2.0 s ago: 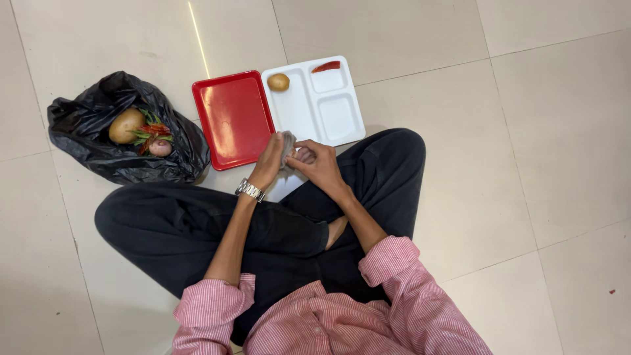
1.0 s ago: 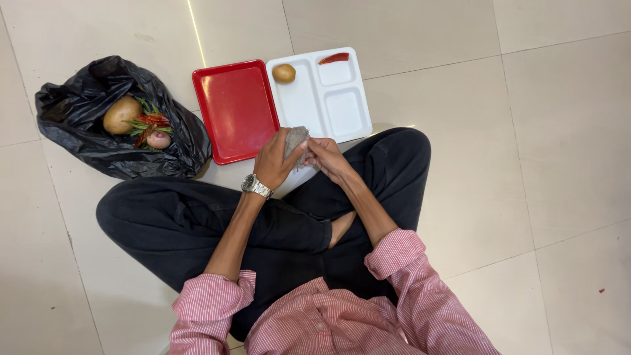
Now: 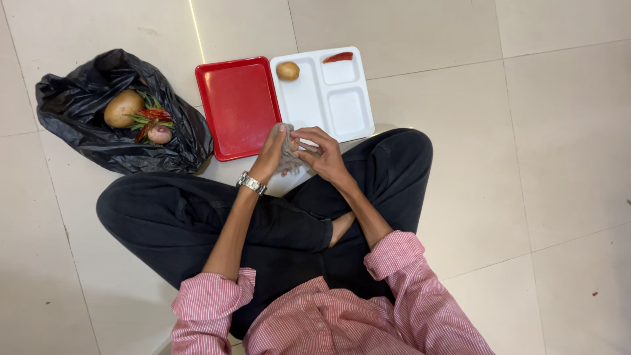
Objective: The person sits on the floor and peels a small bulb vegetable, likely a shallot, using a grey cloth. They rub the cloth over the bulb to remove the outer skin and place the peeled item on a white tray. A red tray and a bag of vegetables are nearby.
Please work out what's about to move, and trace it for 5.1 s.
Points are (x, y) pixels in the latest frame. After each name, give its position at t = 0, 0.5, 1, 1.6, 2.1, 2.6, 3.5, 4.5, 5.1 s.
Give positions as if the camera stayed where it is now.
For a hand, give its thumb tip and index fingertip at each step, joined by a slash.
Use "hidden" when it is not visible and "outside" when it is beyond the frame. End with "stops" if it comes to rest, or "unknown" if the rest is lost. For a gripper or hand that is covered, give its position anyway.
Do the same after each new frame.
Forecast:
grey cloth: (287, 150) (283, 138) (280, 136) (281, 134) (281, 134) (293, 137) (285, 135) stops
left hand: (280, 129)/(289, 131) (281, 132)/(285, 132) (276, 125)/(281, 129) (281, 125)/(282, 123) (275, 119)/(279, 122) (303, 134)/(300, 125) (279, 119)/(284, 122) (266, 116)/(287, 126) (288, 125)/(293, 126)
right hand: (295, 155)/(292, 133) (289, 156)/(287, 133) (289, 159)/(288, 135) (286, 161)/(287, 135) (288, 149)/(293, 132) (307, 135)/(297, 146) (289, 153)/(290, 130) (290, 151)/(294, 126) (290, 150)/(295, 127)

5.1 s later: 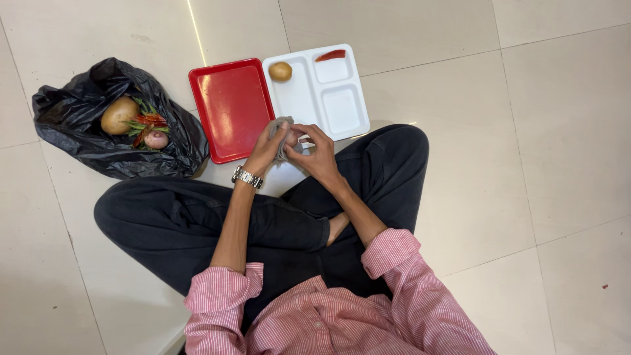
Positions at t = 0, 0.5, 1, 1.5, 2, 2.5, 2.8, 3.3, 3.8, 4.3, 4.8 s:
grey cloth: (280, 136) (276, 135) (286, 152) (279, 139) (284, 144) (281, 136) (278, 138) (296, 144) (281, 134) (291, 140) (290, 144)
small pinkish shallot: (291, 138) (287, 144) (287, 134) (295, 139) (291, 140) (295, 137) (293, 135) (299, 123) (293, 137) (295, 134) (298, 134)
left hand: (284, 123)/(290, 124) (280, 129)/(283, 127) (274, 119)/(292, 127) (267, 118)/(276, 117) (276, 123)/(287, 125) (289, 130)/(289, 128) (285, 126)/(282, 124) (282, 124)/(299, 134) (266, 120)/(275, 124) (274, 119)/(296, 126) (278, 122)/(295, 123)
right hand: (287, 148)/(291, 125) (280, 156)/(297, 129) (287, 148)/(290, 123) (294, 152)/(303, 121) (292, 152)/(299, 129) (291, 149)/(297, 128) (296, 141)/(298, 125) (297, 134)/(302, 114) (292, 150)/(296, 128) (293, 147)/(302, 129) (296, 147)/(309, 123)

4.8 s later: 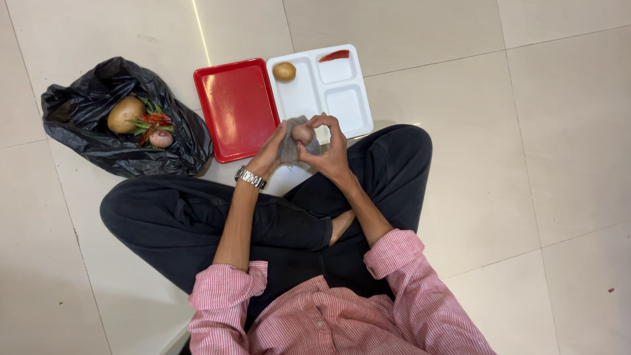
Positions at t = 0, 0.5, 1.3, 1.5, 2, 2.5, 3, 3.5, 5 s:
left hand: (282, 122)/(299, 124) (279, 119)/(299, 126) (276, 117)/(280, 118) (273, 117)/(275, 119) (282, 121)/(283, 122) (287, 123)/(289, 127) (287, 123)/(289, 121) (298, 133)/(300, 122) (288, 127)/(288, 127)
right hand: (299, 147)/(313, 124) (297, 149)/(305, 131) (296, 151)/(307, 118) (300, 148)/(316, 112) (295, 152)/(306, 121) (298, 149)/(307, 120) (306, 137)/(314, 119) (310, 135)/(309, 127) (297, 151)/(303, 124)

